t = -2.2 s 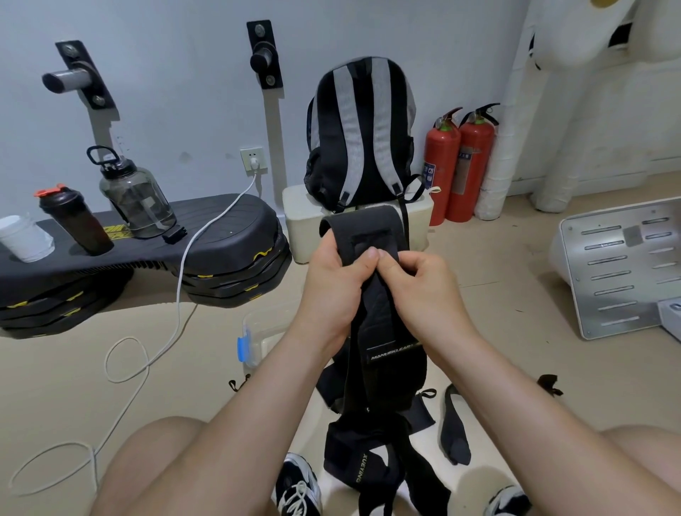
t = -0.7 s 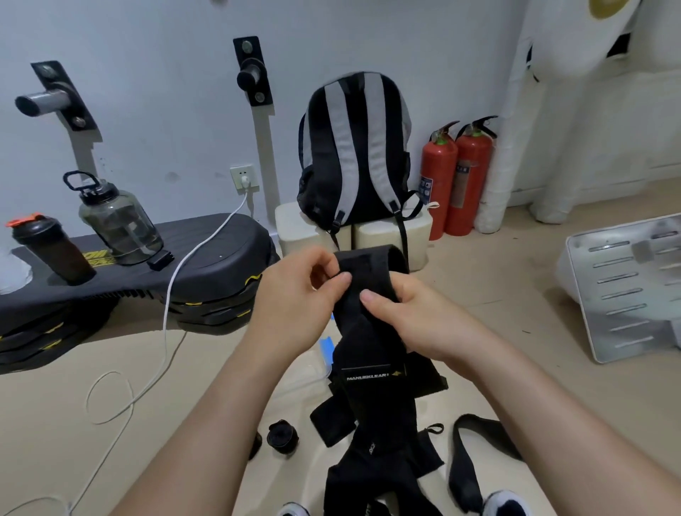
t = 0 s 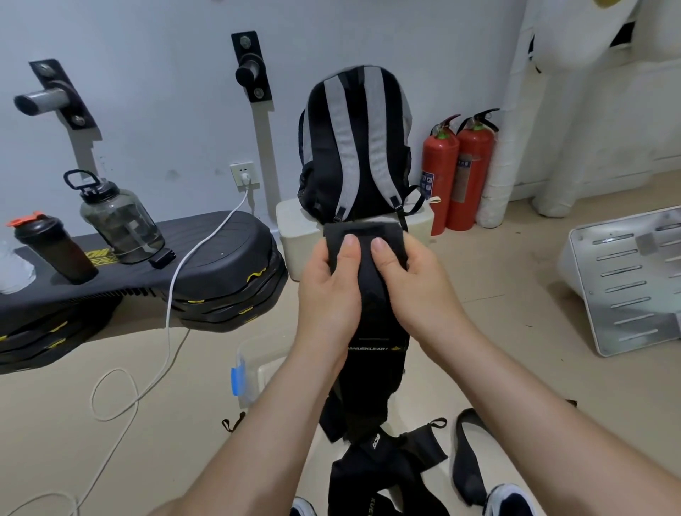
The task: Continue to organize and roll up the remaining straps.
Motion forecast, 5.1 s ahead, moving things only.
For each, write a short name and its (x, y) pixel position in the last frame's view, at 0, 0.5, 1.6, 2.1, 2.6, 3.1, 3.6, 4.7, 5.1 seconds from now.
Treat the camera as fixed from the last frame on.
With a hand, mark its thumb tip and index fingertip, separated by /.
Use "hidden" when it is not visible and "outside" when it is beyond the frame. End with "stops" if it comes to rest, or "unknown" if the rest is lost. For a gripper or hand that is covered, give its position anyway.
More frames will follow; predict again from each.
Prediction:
long black elastic wrist wrap: (369, 298) (371, 300) (384, 314) (376, 327) (372, 362) (381, 332) (394, 300) (364, 316) (381, 321)
left hand: (350, 237)/(363, 234) (347, 241)/(357, 253) (367, 279)/(373, 271) (368, 286)/(368, 268) (352, 299)/(377, 274) (331, 313)/(351, 285) (307, 323)/(325, 300) (335, 265)/(343, 262) (360, 294)/(367, 263)
right hand: (375, 238)/(359, 238) (378, 234)/(355, 250) (390, 253)/(375, 258) (378, 267)/(384, 253) (358, 319)/(348, 314) (375, 318)/(366, 318) (427, 288)/(415, 287) (420, 305)/(389, 305) (444, 294)/(419, 283)

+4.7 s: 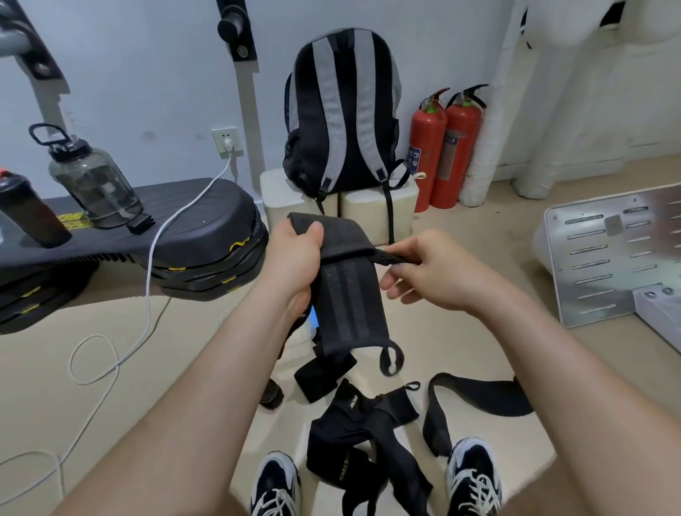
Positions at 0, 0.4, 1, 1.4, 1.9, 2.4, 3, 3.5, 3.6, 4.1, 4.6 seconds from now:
long black elastic wrist wrap: (346, 277) (362, 282) (366, 265) (361, 277) (347, 291) (388, 265) (362, 259) (375, 271) (375, 269) (359, 261) (352, 256)
left hand: (319, 226)/(327, 224) (342, 255)/(350, 226) (354, 234)/(359, 227) (345, 236)/(358, 234) (344, 244)/(361, 247) (321, 305)/(360, 275) (327, 281)/(316, 270) (350, 306)/(353, 285) (348, 298)/(349, 279) (325, 280)/(328, 271) (333, 257)/(322, 250)
right hand: (399, 266)/(370, 266) (423, 256)/(399, 245) (366, 229)/(353, 230) (378, 242)/(390, 224) (366, 251)/(344, 238) (404, 229)/(385, 213) (393, 221)/(364, 212) (399, 236)/(371, 239) (391, 234)/(371, 233) (360, 283)/(355, 230) (360, 280)/(352, 228)

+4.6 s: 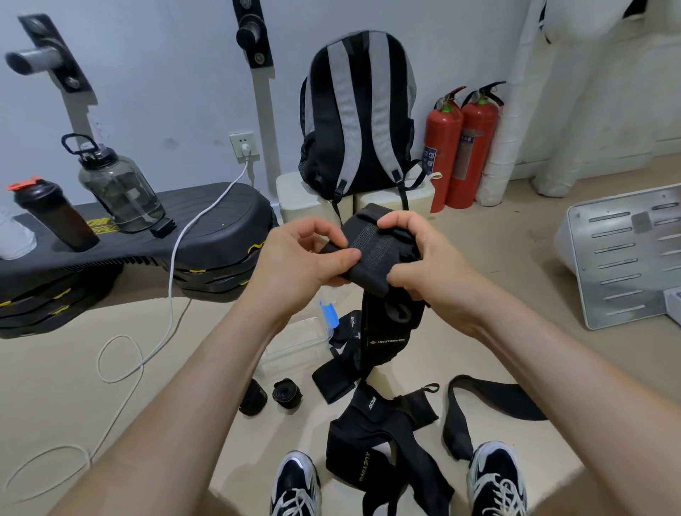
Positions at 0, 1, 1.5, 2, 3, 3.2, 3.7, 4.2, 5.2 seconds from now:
long black elastic wrist wrap: (375, 255) (377, 272) (380, 271) (373, 269) (368, 266) (367, 268) (367, 283) (368, 286) (370, 276)
left hand: (356, 256)/(345, 249) (365, 257)/(339, 254) (361, 265)/(364, 251) (362, 238)/(356, 229) (358, 231)/(337, 253) (346, 244)/(336, 250) (359, 249)/(342, 255) (373, 251)/(367, 270) (373, 244)/(385, 242)
right hand: (383, 279)/(375, 227) (369, 255)/(363, 237) (385, 250)/(371, 239) (369, 247)/(357, 230) (350, 267)/(347, 254) (348, 259)/(369, 265) (354, 265)/(372, 278) (377, 260)/(377, 278) (376, 239)/(380, 252)

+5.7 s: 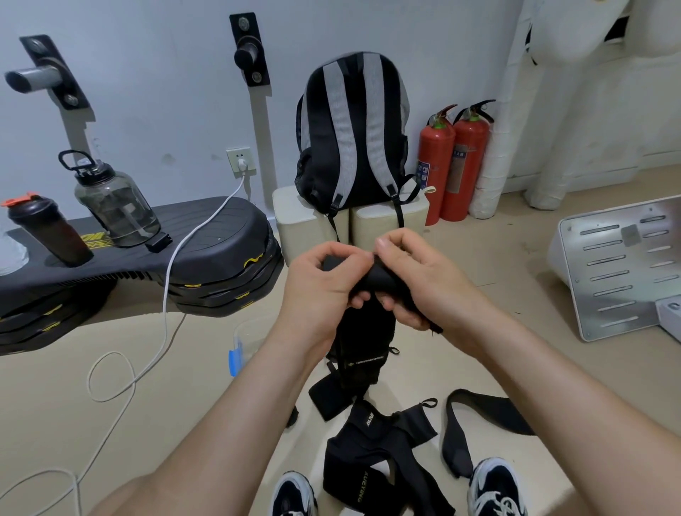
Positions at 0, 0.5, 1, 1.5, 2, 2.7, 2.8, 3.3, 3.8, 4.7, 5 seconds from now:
long black elastic wrist wrap: (375, 281) (373, 275) (382, 280) (375, 279) (372, 285) (377, 281) (373, 284) (363, 275) (361, 273) (456, 287) (456, 258)
left hand: (367, 257)/(365, 265) (381, 251)/(372, 263) (393, 257)/(380, 272) (376, 271)/(354, 274) (355, 269)/(363, 268) (361, 252)/(370, 254) (353, 249)/(365, 253) (346, 241)/(333, 222) (363, 270)/(329, 212) (434, 338)/(437, 266) (430, 318)/(426, 257)
right hand: (375, 242)/(377, 260) (378, 234)/(390, 267) (391, 239)/(391, 267) (382, 250)/(380, 264) (374, 257)/(363, 250) (382, 259)/(355, 245) (378, 261)/(357, 239) (363, 256)/(363, 253) (369, 265)/(379, 253) (448, 250)/(393, 237) (441, 230)/(423, 240)

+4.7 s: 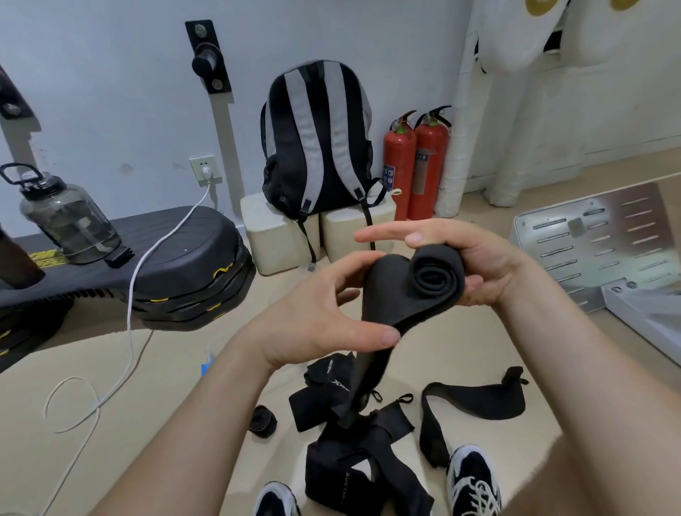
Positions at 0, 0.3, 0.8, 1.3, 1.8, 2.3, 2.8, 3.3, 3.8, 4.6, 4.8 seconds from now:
long black elastic wrist wrap: (413, 285) (411, 258) (414, 249) (394, 275) (392, 290) (391, 295) (398, 279) (376, 273) (378, 266) (376, 276) (380, 282)
left hand: (393, 335)/(396, 266) (390, 316)/(386, 258) (389, 218)/(418, 234) (393, 246)/(392, 252) (385, 265)/(386, 269) (384, 264)/(371, 255) (393, 255)/(381, 266) (354, 264)/(355, 256) (349, 237)/(368, 258) (405, 280)/(396, 261) (382, 264)/(379, 263)
right hand: (401, 251)/(354, 241) (396, 233)/(381, 243) (417, 225)/(410, 242) (406, 253)/(417, 248) (404, 271)/(396, 277) (396, 281)/(384, 286) (402, 262)/(400, 261) (384, 264)/(371, 270) (385, 240)/(383, 254) (398, 256)/(386, 271) (384, 257)/(376, 265)

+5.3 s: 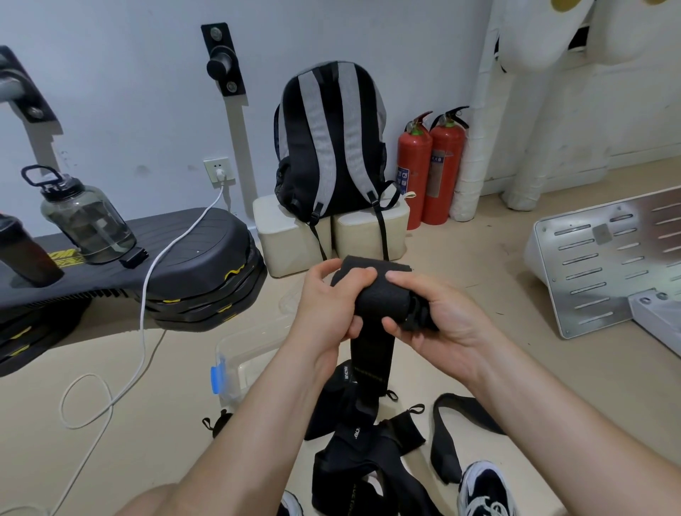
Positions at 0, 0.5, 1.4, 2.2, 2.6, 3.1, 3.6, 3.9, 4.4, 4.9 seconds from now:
long black elastic wrist wrap: (381, 294) (372, 287) (370, 286) (372, 283) (322, 240) (267, 196) (328, 256) (337, 276) (350, 272) (349, 279)
black lifting grip with white logo: (334, 402) (334, 402) (334, 402) (334, 402) (334, 402) (365, 411) (381, 408) stops
left hand: (366, 270)/(349, 265) (365, 261)/(377, 280) (371, 265)/(379, 273) (374, 274)/(374, 272) (293, 200)/(307, 204) (226, 178)/(263, 180) (314, 228)/(322, 237) (332, 252)/(333, 257) (327, 245)/(320, 279) (326, 245)/(333, 267)
right hand: (382, 275)/(377, 273) (366, 292)/(360, 275) (369, 279)/(372, 287) (374, 261)/(382, 285) (377, 400)/(392, 327) (368, 443)/(370, 433) (345, 300)/(316, 297) (348, 249)/(328, 264) (319, 286)/(314, 275) (332, 271)/(326, 279)

